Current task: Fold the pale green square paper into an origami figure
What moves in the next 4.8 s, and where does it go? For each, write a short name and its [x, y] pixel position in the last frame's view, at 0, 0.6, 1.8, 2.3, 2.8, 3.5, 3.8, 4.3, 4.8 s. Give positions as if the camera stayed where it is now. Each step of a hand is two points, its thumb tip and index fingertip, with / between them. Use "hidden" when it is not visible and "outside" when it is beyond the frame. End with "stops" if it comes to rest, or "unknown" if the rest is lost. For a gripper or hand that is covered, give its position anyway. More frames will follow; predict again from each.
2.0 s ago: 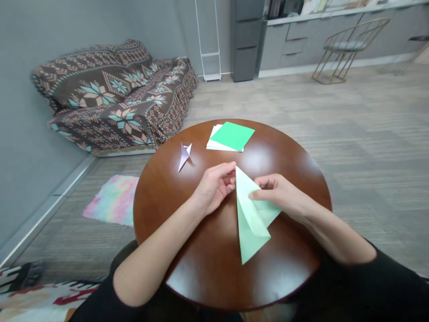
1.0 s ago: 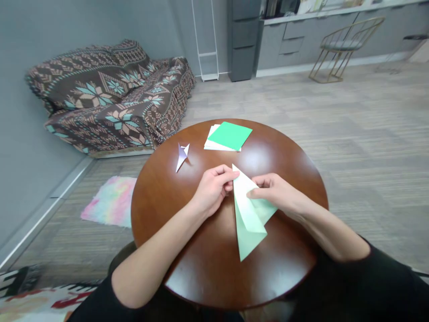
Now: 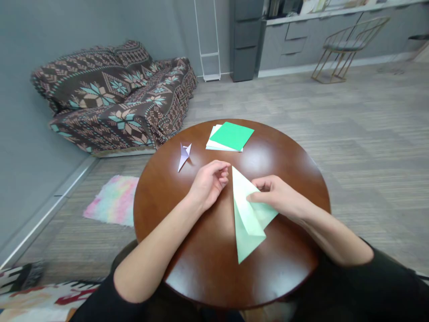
pale green origami paper: [250, 215] [251, 201] [253, 179] [251, 174] [251, 192] [252, 188] [253, 192] stops
left hand: [230, 165]/[228, 168] [251, 183]/[240, 189] [234, 162]/[237, 169] [245, 173]/[249, 169] [251, 183]/[250, 171] [243, 173]/[241, 162] [247, 177]/[242, 172] [246, 173]/[243, 172] [245, 173]/[242, 170]
right hand: [248, 202]/[252, 202] [253, 192]/[252, 192] [261, 171]/[264, 180] [257, 184]/[254, 185] [249, 187]/[255, 195] [258, 183]/[266, 194] [257, 186]/[262, 192] [259, 184]/[263, 193] [255, 185]/[259, 190]

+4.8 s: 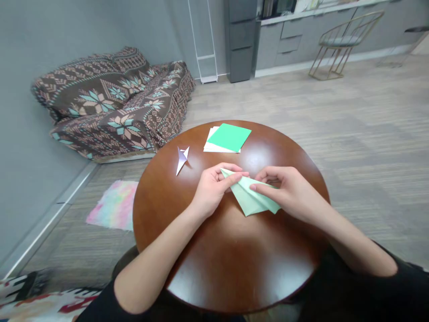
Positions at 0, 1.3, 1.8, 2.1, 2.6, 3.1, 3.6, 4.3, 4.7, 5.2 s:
pale green origami paper: [251, 195] [270, 217] [264, 199] [270, 198] [263, 207] [258, 202] [259, 202] [256, 202] [257, 203] [259, 204]
left hand: [242, 175]/[239, 172] [245, 197]/[234, 187] [243, 190]/[239, 189] [238, 188]/[236, 188] [239, 189]/[228, 185] [239, 176]/[238, 176] [242, 174]/[237, 178] [245, 180]/[239, 181] [246, 179]/[238, 184] [242, 176]/[242, 179]
right hand: [253, 187]/[257, 192] [264, 203]/[267, 211] [260, 205]/[265, 199] [266, 197]/[265, 204] [259, 201]/[271, 212] [257, 197]/[264, 204] [252, 191]/[260, 199] [251, 192]/[259, 197] [250, 192]/[251, 189] [250, 193]/[255, 201]

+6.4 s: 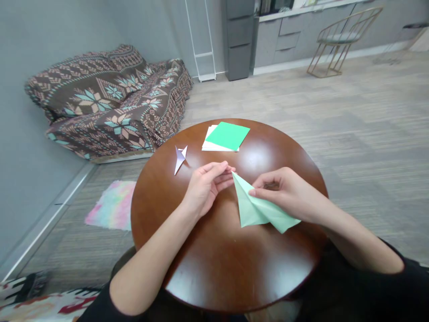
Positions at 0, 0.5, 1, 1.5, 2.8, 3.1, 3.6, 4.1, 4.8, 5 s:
pale green origami paper: [259, 207] [259, 205] [261, 209] [263, 208] [256, 205] [260, 211] [261, 217] [260, 216] [253, 209] [251, 205]
left hand: [229, 164]/[231, 170] [243, 178]/[241, 183] [243, 177]/[240, 181] [236, 170]/[236, 174] [247, 185]/[243, 182] [248, 190]/[246, 185] [251, 195]/[250, 190] [248, 187]/[240, 191] [242, 178]/[229, 186] [247, 184]/[238, 187]
right hand: [250, 194]/[255, 203] [248, 194]/[254, 200] [248, 195]/[252, 202] [249, 194]/[254, 201] [252, 197]/[256, 204] [255, 201]/[260, 210] [253, 201]/[257, 209] [247, 195]/[249, 200] [243, 199]/[253, 202] [243, 193]/[248, 196]

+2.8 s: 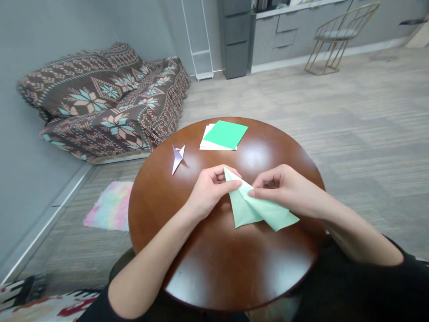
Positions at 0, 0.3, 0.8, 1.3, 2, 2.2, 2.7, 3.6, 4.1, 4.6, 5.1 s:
pale green origami paper: [254, 204] [258, 209] [259, 216] [258, 215] [251, 208] [249, 204] [246, 207] [244, 212] [245, 207] [243, 205] [244, 209]
left hand: [245, 184]/[241, 181] [245, 189]/[243, 184] [249, 194]/[247, 189] [246, 186]/[238, 190] [240, 177]/[227, 185] [244, 182]/[236, 186] [236, 176]/[225, 183] [242, 183]/[233, 189] [241, 181]/[227, 188] [240, 180]/[228, 187] [237, 176]/[228, 184]
right hand: [250, 196]/[254, 203] [253, 200]/[258, 209] [251, 200]/[255, 208] [245, 194]/[247, 198] [241, 198]/[251, 201] [241, 192]/[246, 195] [236, 197]/[247, 198] [238, 193]/[244, 194] [239, 196]/[240, 198] [240, 199]/[240, 196] [237, 199]/[243, 199]

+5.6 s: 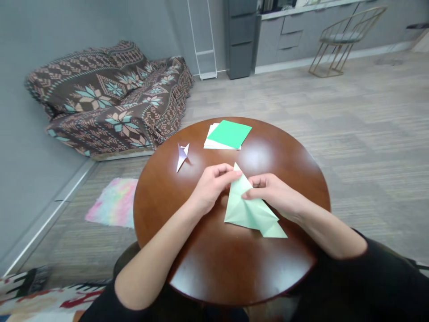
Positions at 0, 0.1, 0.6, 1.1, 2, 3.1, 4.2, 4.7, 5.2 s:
pale green origami paper: [249, 207] [249, 207] [249, 202] [244, 186] [252, 196] [255, 200] [245, 169] [241, 163] [238, 164]
left hand: [242, 174]/[239, 180] [248, 183]/[245, 185] [243, 178]/[242, 181] [235, 168]/[233, 168] [246, 186]/[245, 172] [244, 178]/[239, 157] [226, 169]/[218, 162] [213, 153]/[206, 143] [227, 168]/[227, 147]
right hand: [242, 198]/[248, 198] [243, 195]/[246, 195] [245, 193]/[246, 194] [257, 181]/[258, 166] [263, 174]/[262, 174] [257, 178]/[256, 174] [262, 166]/[262, 162] [266, 165]/[263, 162] [264, 171]/[256, 168]

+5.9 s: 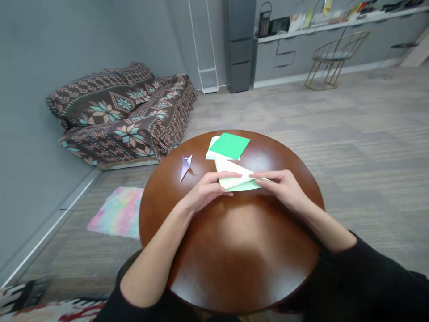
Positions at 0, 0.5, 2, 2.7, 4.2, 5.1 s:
pale green origami paper: [237, 176] [232, 183] [247, 182] [239, 208] stops
left hand: [227, 192]/[241, 179] [233, 180]/[233, 182] [210, 164]/[204, 151] [235, 209]/[239, 202] [246, 200]/[237, 209] [245, 201]/[238, 208]
right hand: [255, 182]/[250, 178] [253, 186]/[247, 182] [259, 172]/[262, 173] [253, 195]/[260, 195] [251, 190]/[252, 192] [252, 189]/[253, 192]

